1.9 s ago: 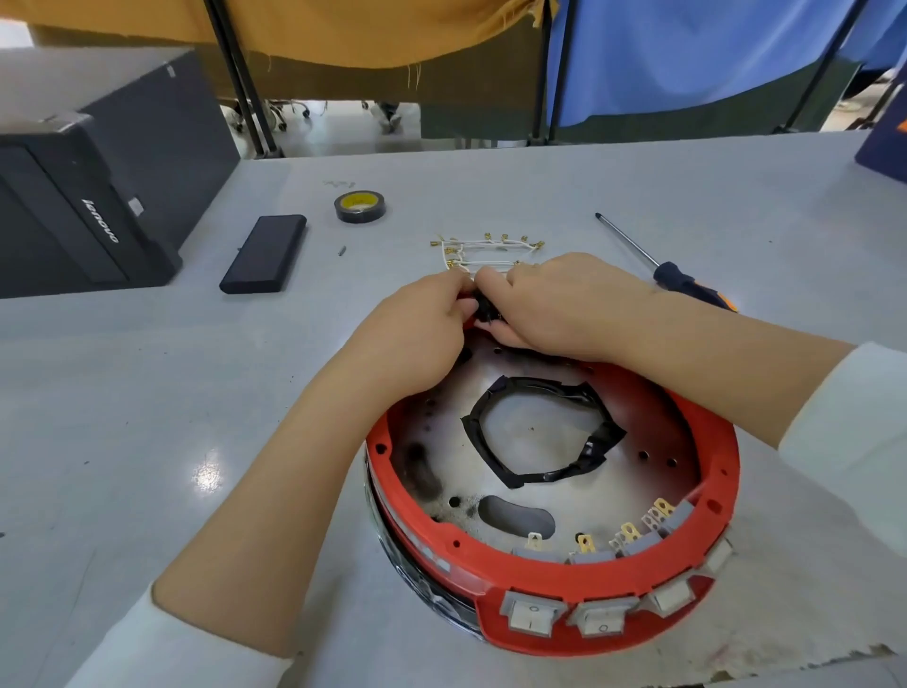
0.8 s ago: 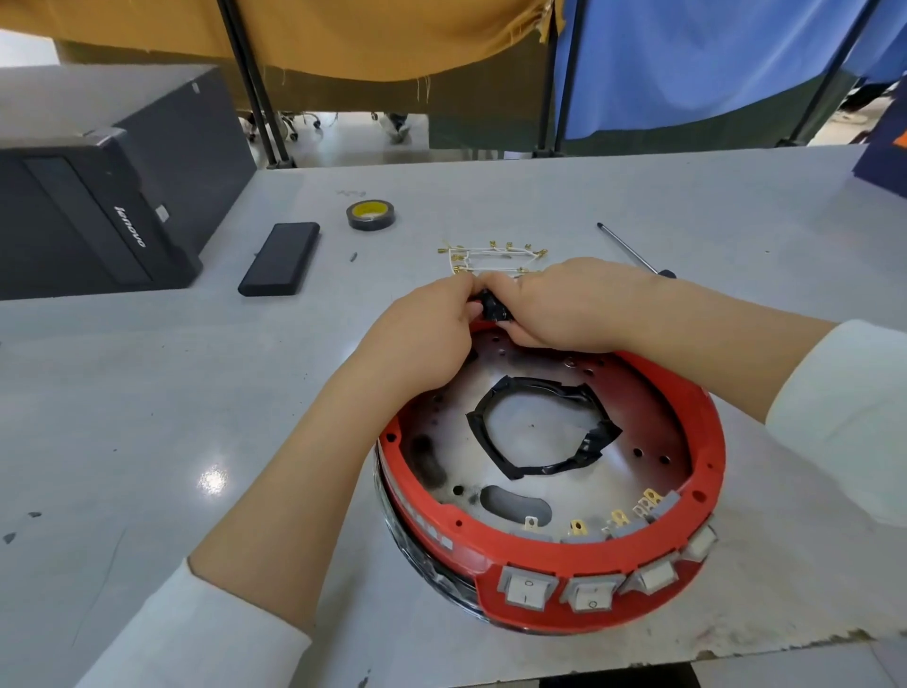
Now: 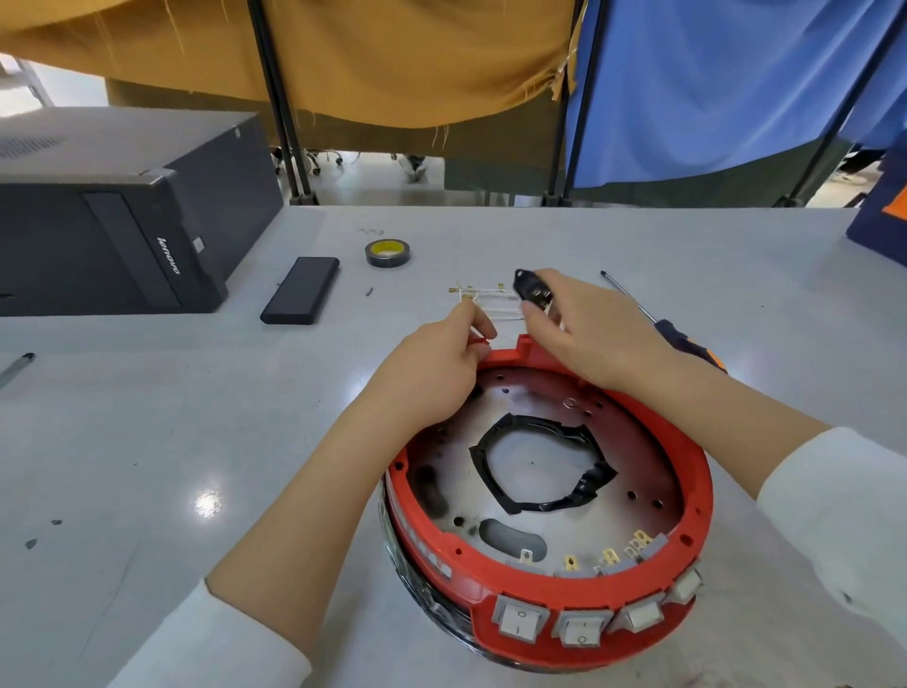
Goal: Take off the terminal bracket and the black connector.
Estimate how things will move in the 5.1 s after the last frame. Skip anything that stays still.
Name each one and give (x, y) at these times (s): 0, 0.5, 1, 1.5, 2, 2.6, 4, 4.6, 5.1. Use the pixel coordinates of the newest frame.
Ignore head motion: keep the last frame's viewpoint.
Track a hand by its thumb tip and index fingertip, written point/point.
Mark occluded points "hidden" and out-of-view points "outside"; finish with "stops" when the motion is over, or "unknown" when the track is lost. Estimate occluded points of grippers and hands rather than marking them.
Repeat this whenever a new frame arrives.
round metal cooker base with red rim: (547, 489) (548, 489) (550, 483) (549, 489) (522, 479) (508, 511) (565, 520) stops
black power connector: (533, 288) (587, 307) (561, 327) (549, 324) stops
gray rocker switch with terminals: (676, 575) (676, 575) (676, 575) (676, 575) (676, 575) (676, 575) (526, 373) stops
left hand: (484, 337)/(492, 333) (484, 335)/(496, 335) (483, 335)/(497, 337) (483, 337)/(499, 339) (431, 349)/(441, 341) (412, 382)/(430, 367) (510, 371)/(512, 322) (492, 364)/(489, 359) (498, 364)/(490, 356)
right hand: (522, 302)/(524, 286) (566, 297)/(565, 308) (534, 355)/(532, 316) (544, 341)/(538, 300) (603, 392)/(605, 379) (537, 383)/(526, 344) (527, 370)/(504, 359) stops

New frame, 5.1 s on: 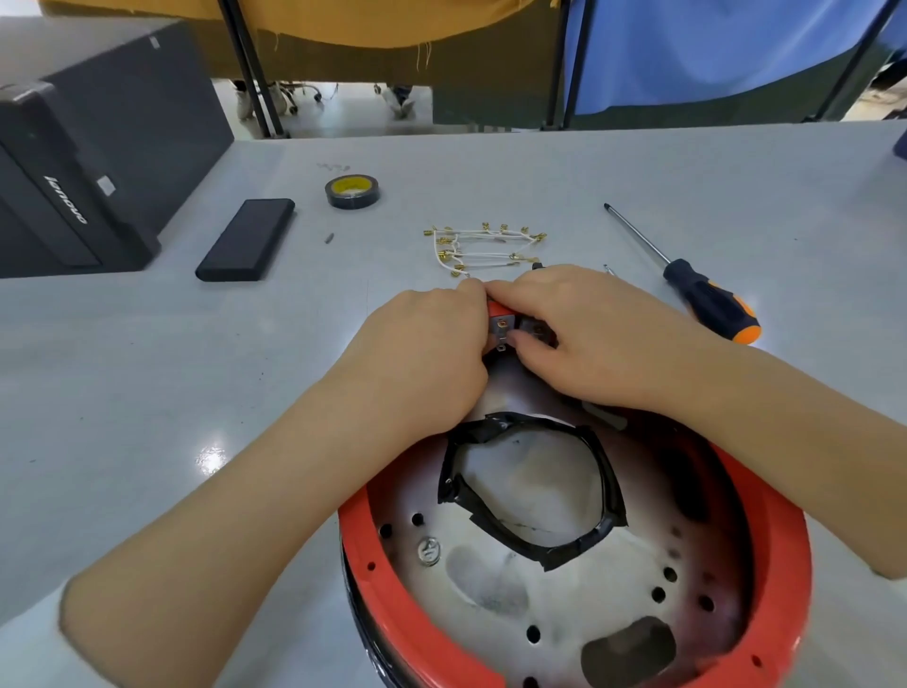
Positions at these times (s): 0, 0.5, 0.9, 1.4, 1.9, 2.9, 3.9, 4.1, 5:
left hand: (475, 321)/(463, 312) (487, 331)/(479, 314) (493, 346)/(505, 300) (492, 335)/(497, 306) (486, 329)/(486, 308) (493, 334)/(484, 297) (501, 331)/(485, 293) (495, 331)/(482, 290) (485, 325)/(474, 290)
right hand: (509, 329)/(490, 311) (509, 330)/(479, 304) (505, 331)/(461, 296) (504, 323)/(468, 296) (511, 323)/(473, 299) (506, 331)/(487, 299) (508, 325)/(490, 299) (508, 323)/(484, 299) (510, 326)/(492, 296)

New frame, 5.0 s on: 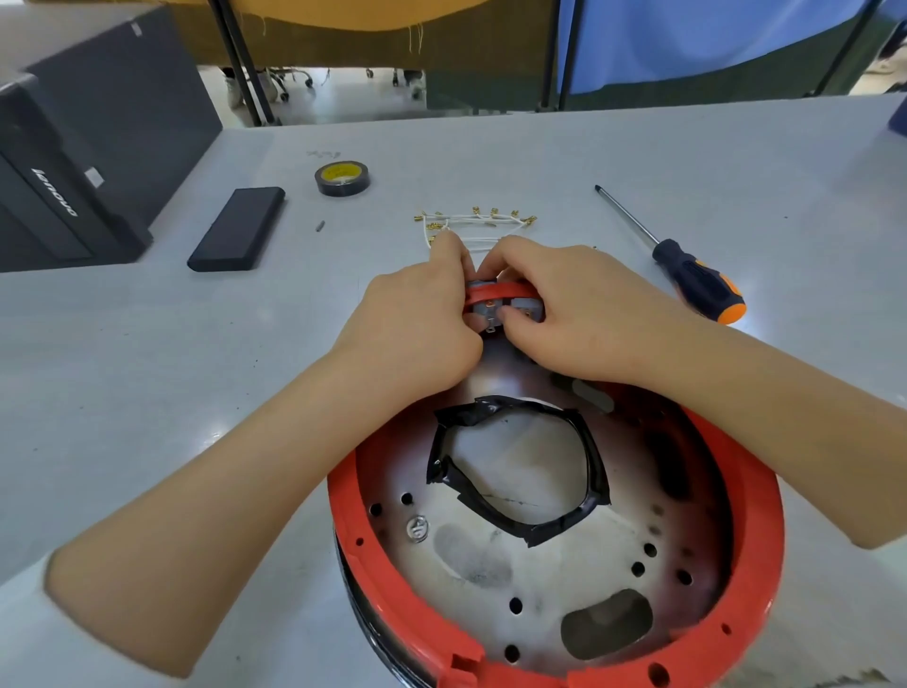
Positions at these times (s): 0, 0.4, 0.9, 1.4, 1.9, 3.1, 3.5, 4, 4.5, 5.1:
left hand: (475, 308)/(462, 274) (478, 313)/(465, 279) (476, 318)/(467, 281) (477, 312)/(469, 277) (484, 310)/(465, 279) (470, 312)/(459, 276) (464, 311)/(452, 276) (475, 309)/(460, 278) (448, 312)/(451, 275) (449, 307)/(448, 268)

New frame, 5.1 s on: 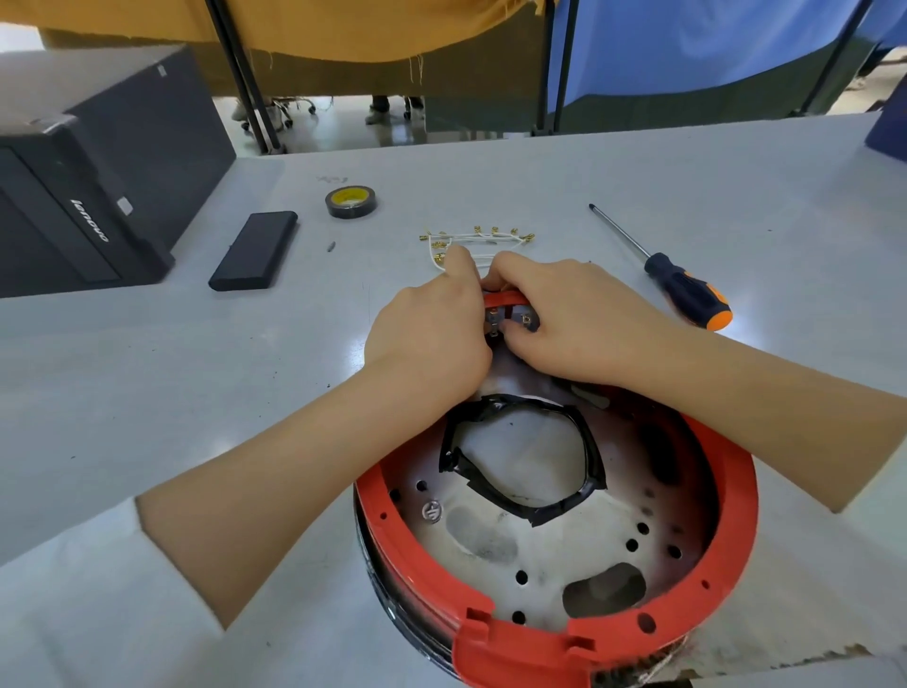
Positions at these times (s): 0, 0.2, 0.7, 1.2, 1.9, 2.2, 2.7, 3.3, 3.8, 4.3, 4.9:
round metal cooker base with red rim: (548, 482) (546, 478) (561, 496) (567, 499) (569, 494) (571, 497) (563, 495) (542, 492) stops
black power connector: hidden hidden (533, 272) (533, 272) (533, 272) (533, 272) (533, 272) (533, 272) (533, 272) (512, 278) (497, 282)
gray rocker switch with terminals: (493, 318) (490, 319) (487, 333) (489, 329) (497, 324) (491, 317) (481, 303) (469, 297) (575, 284) (560, 281) (543, 278)
left hand: (454, 319)/(454, 283) (479, 318)/(464, 292) (473, 327)/(472, 297) (454, 330)/(459, 304) (460, 336)/(459, 307) (461, 330)/(454, 296) (450, 327)/(454, 310) (442, 327)/(439, 238) (450, 328)/(459, 287) (452, 327)/(459, 304) (445, 330)/(452, 313)
right hand: (508, 314)/(494, 289) (505, 319)/(491, 296) (496, 331)/(470, 295) (497, 326)/(473, 300) (499, 330)/(477, 298) (496, 319)/(480, 293) (490, 324)/(464, 292) (452, 300)/(463, 296) (569, 292)/(554, 263) (506, 301)/(511, 271) (533, 295)/(514, 261)

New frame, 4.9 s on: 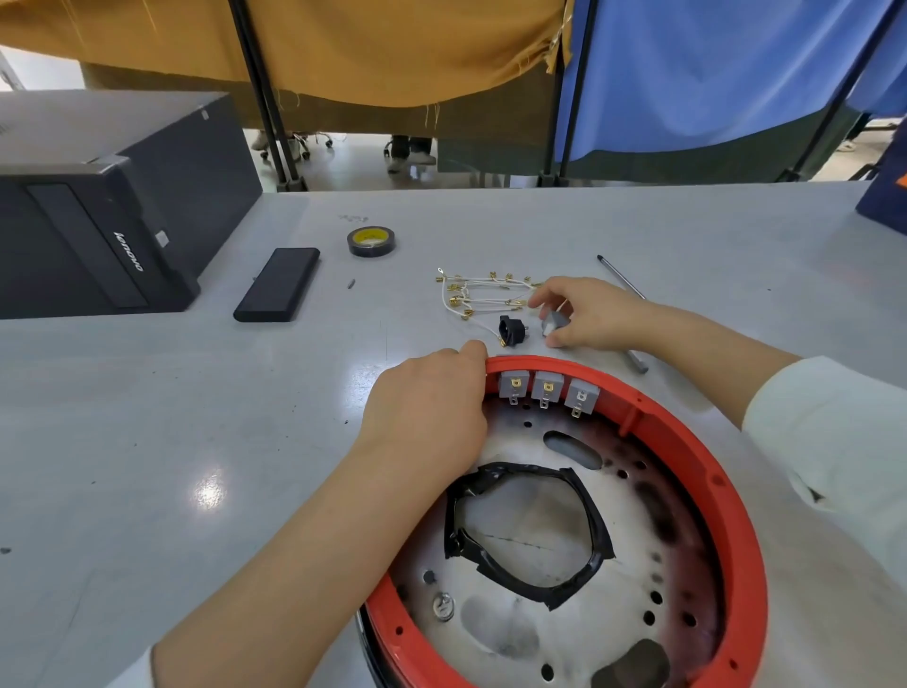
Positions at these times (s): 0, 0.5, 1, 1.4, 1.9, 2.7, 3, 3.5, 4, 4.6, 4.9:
left hand: (462, 374)/(469, 358) (461, 379)/(467, 373) (508, 382)/(509, 366) (493, 375)/(484, 376) (497, 374)/(480, 374) (473, 386)/(471, 365) (476, 383)/(474, 363) (482, 380)/(480, 364) (477, 380)/(477, 366) (501, 371)/(507, 329) (496, 388)/(514, 336)
right hand: (544, 341)/(526, 307) (498, 357)/(490, 352) (516, 376)/(482, 349) (520, 378)/(499, 362) (518, 381)/(492, 353) (519, 376)/(480, 317) (519, 378)/(480, 319) (523, 382)/(488, 348) (521, 382)/(501, 360) (518, 380)/(498, 355) (519, 379)/(488, 351)

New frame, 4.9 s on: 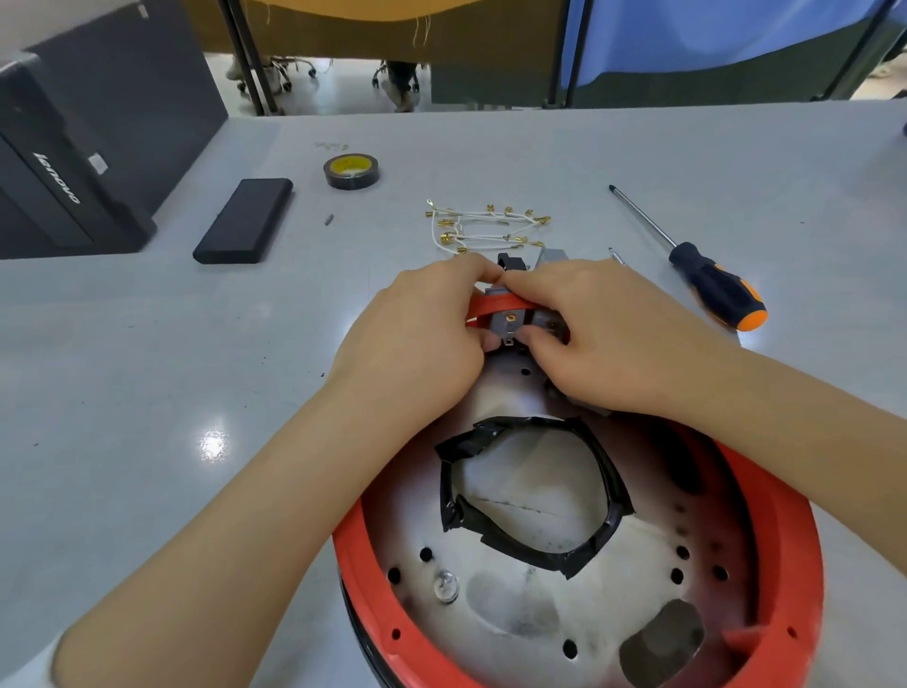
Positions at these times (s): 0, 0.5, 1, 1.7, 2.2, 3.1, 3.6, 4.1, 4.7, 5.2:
round metal cooker base with red rim: (567, 506) (569, 505) (568, 504) (555, 494) stops
gray rocker switch with terminals: (506, 322) (508, 324) (508, 321) (505, 317) (506, 318) (506, 317) (500, 312) (500, 290) (534, 234) (598, 263)
left hand: (492, 333)/(514, 273) (500, 336)/(503, 300) (511, 316)/(490, 315) (506, 327)/(478, 310) (486, 311)/(474, 305) (475, 312)/(465, 309) (479, 303)/(464, 305) (489, 304)/(484, 290) (489, 308)/(482, 238) (503, 311)/(498, 286)
right hand: (518, 322)/(482, 291) (522, 327)/(483, 296) (520, 321)/(486, 282) (519, 321)/(489, 286) (517, 315)/(496, 295) (518, 318)/(497, 297) (514, 309)/(499, 291) (494, 281)/(498, 285) (514, 235)/(513, 224) (583, 281)/(564, 240)

